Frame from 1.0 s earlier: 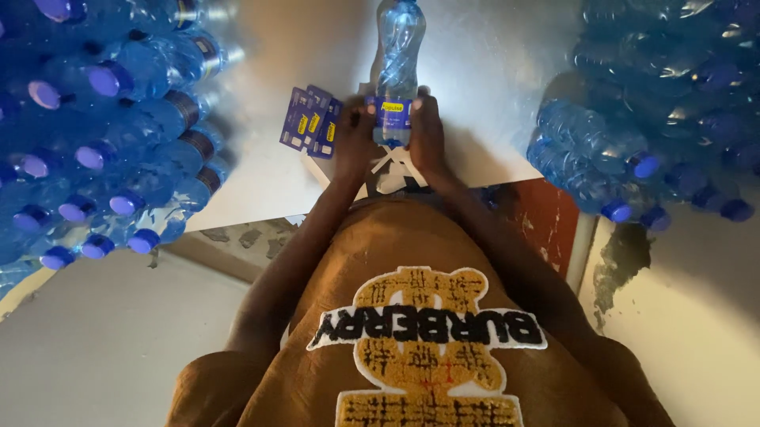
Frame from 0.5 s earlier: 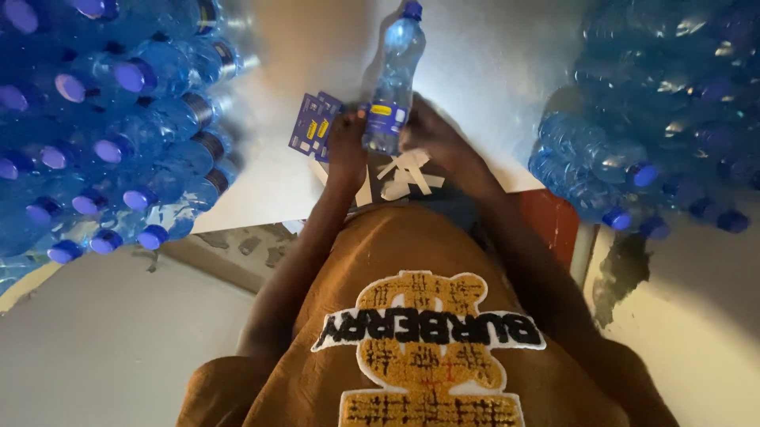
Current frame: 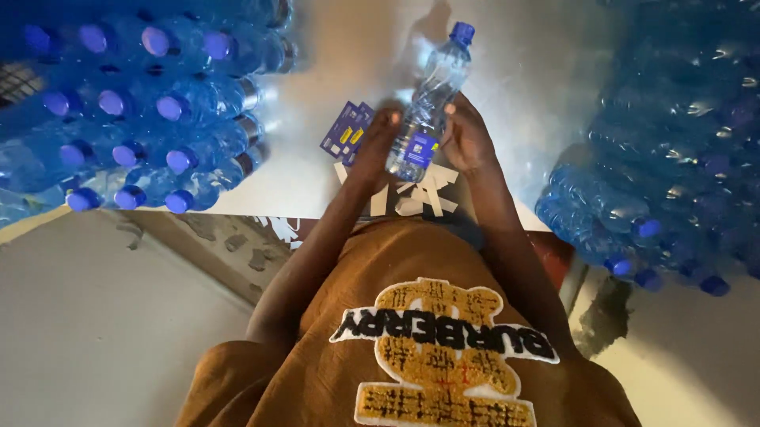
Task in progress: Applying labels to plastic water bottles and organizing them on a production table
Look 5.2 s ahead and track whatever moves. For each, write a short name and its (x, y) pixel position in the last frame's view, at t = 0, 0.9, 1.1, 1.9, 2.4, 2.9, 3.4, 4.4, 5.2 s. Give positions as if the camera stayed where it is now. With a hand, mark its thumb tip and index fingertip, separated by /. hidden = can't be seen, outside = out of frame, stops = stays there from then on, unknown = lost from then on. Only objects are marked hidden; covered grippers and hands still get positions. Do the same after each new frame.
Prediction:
clear blue water bottle with label: (430, 104) (258, 102) stops
single blue and yellow bottle label: (357, 135) (357, 135) (365, 131) (377, 145) (370, 133) (378, 154) (378, 162) (377, 149) (407, 158)
small stack of blue and yellow labels: (343, 130) (343, 130) (349, 126) (349, 147) (349, 147) (349, 147) (361, 141) (373, 131) (385, 142)
left hand: (400, 114)/(404, 114) (296, 131)/(294, 129) (347, 140)/(326, 117) (324, 129)/(318, 117) (369, 158)/(352, 128) (349, 161)/(338, 130) (355, 145)/(361, 138) (357, 145)/(364, 138) (355, 144)/(369, 122)
right hand: (440, 101)/(433, 82) (326, 103)/(321, 74) (367, 117)/(369, 101) (388, 127)/(389, 118) (376, 142)/(384, 117) (393, 148)/(401, 140) (390, 156)/(396, 147) (382, 150)/(386, 133) (417, 158)/(401, 147)

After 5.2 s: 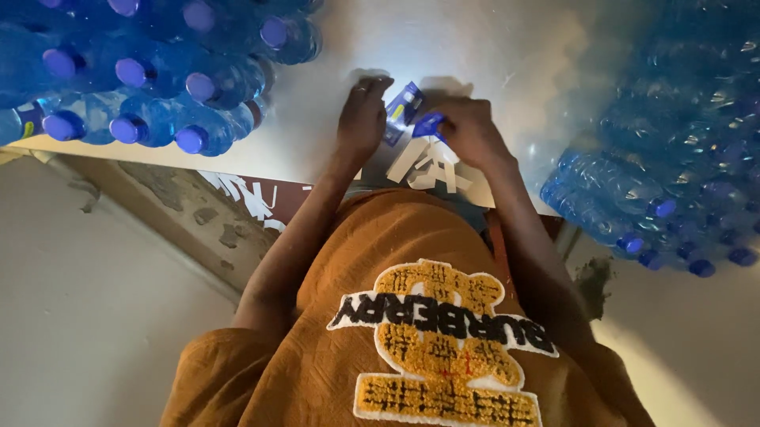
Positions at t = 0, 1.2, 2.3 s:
single blue and yellow bottle label: (429, 126) (404, 108) (431, 124)
small stack of blue and yellow labels: (403, 108) (395, 135) (395, 135)
left hand: (376, 106)/(393, 83) (383, 122)/(384, 118) (428, 104)/(425, 93)
right hand: (441, 126)/(426, 113) (415, 110)/(419, 82) (464, 116)/(456, 115)

